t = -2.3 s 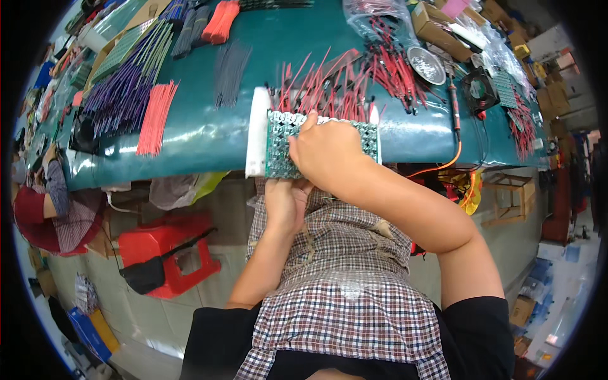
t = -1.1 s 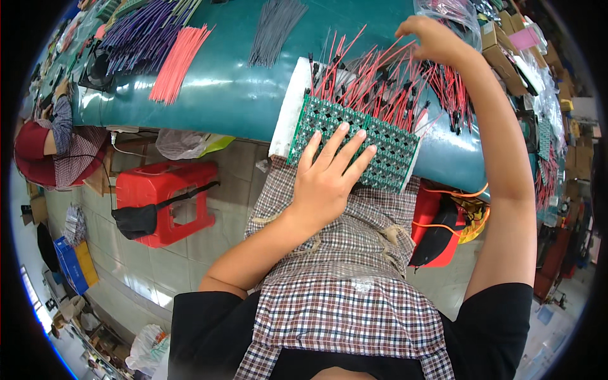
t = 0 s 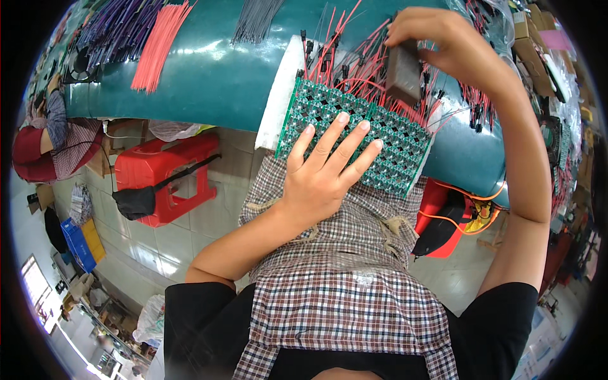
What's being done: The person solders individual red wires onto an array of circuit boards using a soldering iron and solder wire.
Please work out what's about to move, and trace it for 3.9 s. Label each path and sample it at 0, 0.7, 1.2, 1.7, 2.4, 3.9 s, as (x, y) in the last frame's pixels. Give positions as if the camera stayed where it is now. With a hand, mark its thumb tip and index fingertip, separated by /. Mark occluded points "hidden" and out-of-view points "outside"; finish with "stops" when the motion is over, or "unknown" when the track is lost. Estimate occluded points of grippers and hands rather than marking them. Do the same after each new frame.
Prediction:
green circuit board array with red wires on white foam: (353, 138) (353, 132) (353, 126) (355, 107) (359, 110) hidden
dark rectangular metal bar: (404, 65) (384, 66) (391, 59) (391, 59) (391, 47) (387, 49)
left hand: (344, 163)/(376, 143) (341, 154)/(375, 134) (340, 149)/(373, 129) (339, 128)/(374, 107) (340, 132)/(379, 111) unknown
right hand: (421, 49)/(394, 38) (412, 73)/(400, 57) (392, 174)/(422, 146) (396, 158)/(423, 126) (397, 48)/(383, 43) (396, 47)/(377, 39)

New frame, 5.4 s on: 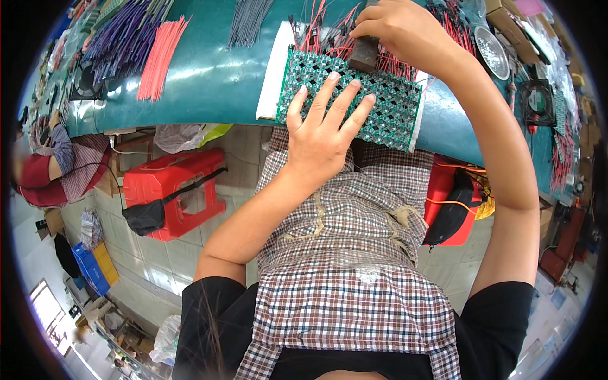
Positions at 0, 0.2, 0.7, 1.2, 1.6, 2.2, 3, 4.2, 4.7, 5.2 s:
dark rectangular metal bar: (367, 36) (365, 33) (348, 40) (348, 40) (348, 40) (348, 40) (348, 40) hidden hidden hidden
gray and red soldering iron: (511, 95) (511, 95) (511, 95) (511, 95) (511, 95) (515, 104) (485, 196) (418, 192) (408, 190) (408, 191)
thin silver solder wire: hidden hidden hidden hidden hidden hidden (361, 148) (386, 144) stops
left hand: (336, 123)/(371, 97) (338, 123)/(369, 97) (368, 199)/(378, 138) (378, 219)/(388, 157) (381, 230)/(396, 179) (355, 184)/(349, 184) (344, 162)/(343, 159) (376, 155)/(373, 157) stops
right hand: (379, 40)/(360, 33) (385, 37)/(361, 17) (374, 206)/(380, 184) (379, 216)/(386, 204) (382, 217)/(384, 207) (506, 130)/(507, 121) (484, 189)/(500, 196) (408, 195)/(428, 194) (398, 198)/(418, 193) (398, 197)/(421, 193)

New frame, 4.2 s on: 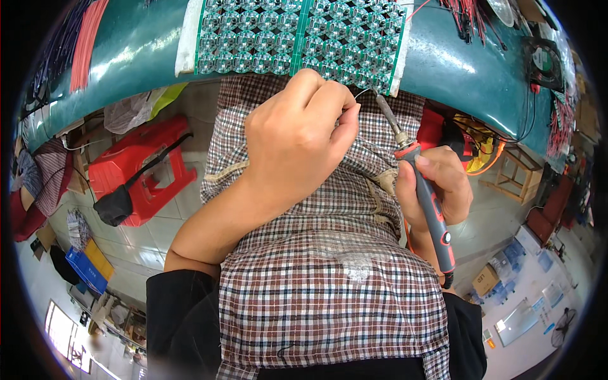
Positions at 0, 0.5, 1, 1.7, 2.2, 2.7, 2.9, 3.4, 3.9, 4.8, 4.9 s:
gray and red soldering iron: (421, 185) (404, 188) (403, 187) (397, 188) (446, 183) (440, 171) (437, 167) (423, 169) (459, 164) (463, 144) (461, 142)
thin silver solder wire: (361, 92) (361, 92) (364, 91) (366, 91) (370, 84) (374, 78) (375, 77) (373, 76) (376, 70) (382, 60) (382, 59)
left hand: (347, 108)/(342, 111) (346, 108)/(344, 107) (351, 108)/(344, 112) (356, 108)/(347, 109) (349, 104)/(345, 104) (359, 93)/(354, 92) (359, 95)/(354, 95) (363, 94)/(358, 93) (359, 90)/(355, 87) (368, 74)/(363, 71) (368, 73)/(365, 70)
right hand: (393, 159)/(421, 162) (379, 163)/(407, 161) (380, 162)/(412, 160) (378, 160)/(402, 155) (421, 156)/(451, 159) (407, 141)/(435, 145) (403, 139)/(430, 144) (385, 144)/(413, 146) (426, 135)/(454, 139) (413, 126)/(440, 130) (412, 126)/(439, 130)

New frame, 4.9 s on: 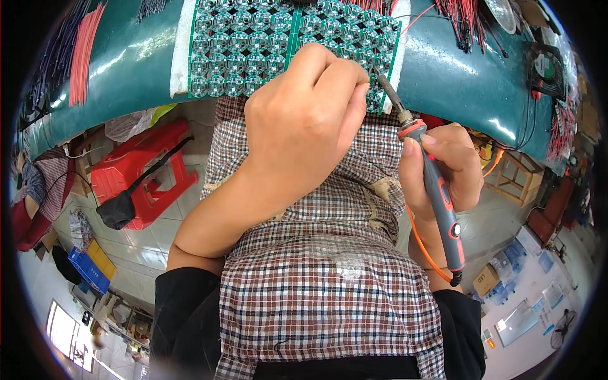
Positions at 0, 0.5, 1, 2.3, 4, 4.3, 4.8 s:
gray and red soldering iron: (427, 168) (419, 172) (433, 176) (432, 159) (457, 153) (448, 160) (435, 149)
thin silver solder wire: (371, 75) (373, 76) hidden (376, 59) hidden (368, 45) (369, 44)
left hand: (358, 89)/(355, 86) (357, 90)/(358, 86) (355, 94)/(355, 91) (361, 72)/(361, 66) (357, 55)/(360, 49) (342, 53)/(342, 46) (346, 53)/(348, 44)
right hand: (401, 138)/(426, 142) (388, 142)/(417, 147) (406, 148)/(436, 154) (397, 130)/(428, 131) (419, 120)/(455, 124) (419, 126)/(453, 133) (399, 115)/(433, 119)

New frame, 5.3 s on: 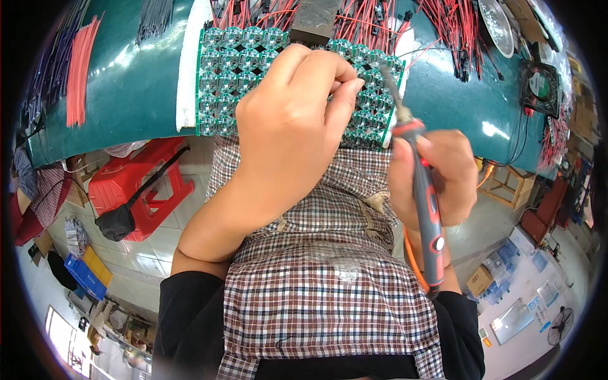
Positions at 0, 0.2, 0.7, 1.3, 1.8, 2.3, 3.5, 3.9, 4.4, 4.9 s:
gray and red soldering iron: (420, 169) (431, 188) (417, 183) (411, 178) (411, 200) (401, 196) (400, 202) (394, 201) (397, 200) (405, 204)
thin silver solder wire: (367, 76) (355, 94) (361, 93) (357, 92) (358, 109) (357, 106) (354, 117) (353, 117) (356, 117) (360, 123)
left hand: (346, 83)/(343, 79) (337, 98)/(333, 96) (341, 99)/(341, 97) (336, 106)/(337, 105) (339, 119)/(339, 117) (342, 115)/(342, 113) (336, 126)/(337, 126) stops
right hand: (387, 141)/(418, 143) (406, 161)/(438, 171) (390, 155)/(419, 163) (384, 155)/(415, 156) (387, 175)/(418, 180) (375, 171)/(403, 175) (377, 177)/(402, 183) (371, 178)/(394, 182) (370, 176)/(396, 180) (380, 180)/(406, 186)

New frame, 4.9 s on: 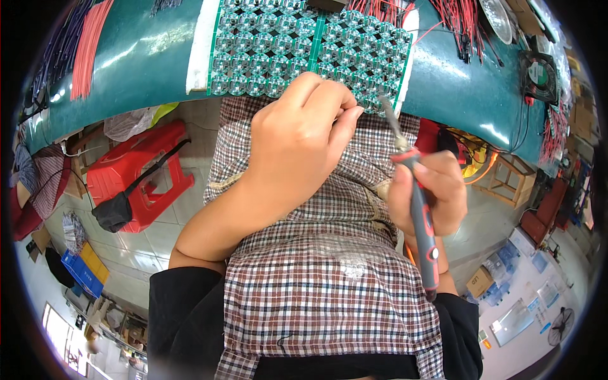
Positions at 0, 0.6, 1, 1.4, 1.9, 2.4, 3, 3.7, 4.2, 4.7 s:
gray and red soldering iron: (416, 190) (406, 198) (398, 195) (406, 205) (396, 193) (395, 194) (420, 193) (409, 179) (403, 183) (405, 182)
thin silver solder wire: (368, 105) (357, 112) (360, 112) (344, 108) (346, 105) (350, 106) (342, 105) (355, 88) stops
left hand: (346, 109)/(344, 106) (339, 118)/(337, 118) (349, 122)/(345, 120) (332, 120)/(329, 118) (335, 115)/(332, 112) (338, 112)/(335, 109) (330, 117)/(322, 115) (341, 98)/(334, 98) (339, 96)/(339, 93) (343, 98)/(336, 97)
right hand: (389, 165)/(417, 170) (383, 174)/(408, 177) (373, 172)/(396, 175) (383, 184)/(409, 188) (372, 166)/(397, 172) (369, 169)/(395, 173) (394, 168)/(422, 172) (382, 151)/(408, 158) (372, 156)/(401, 160) (373, 158)/(403, 157)

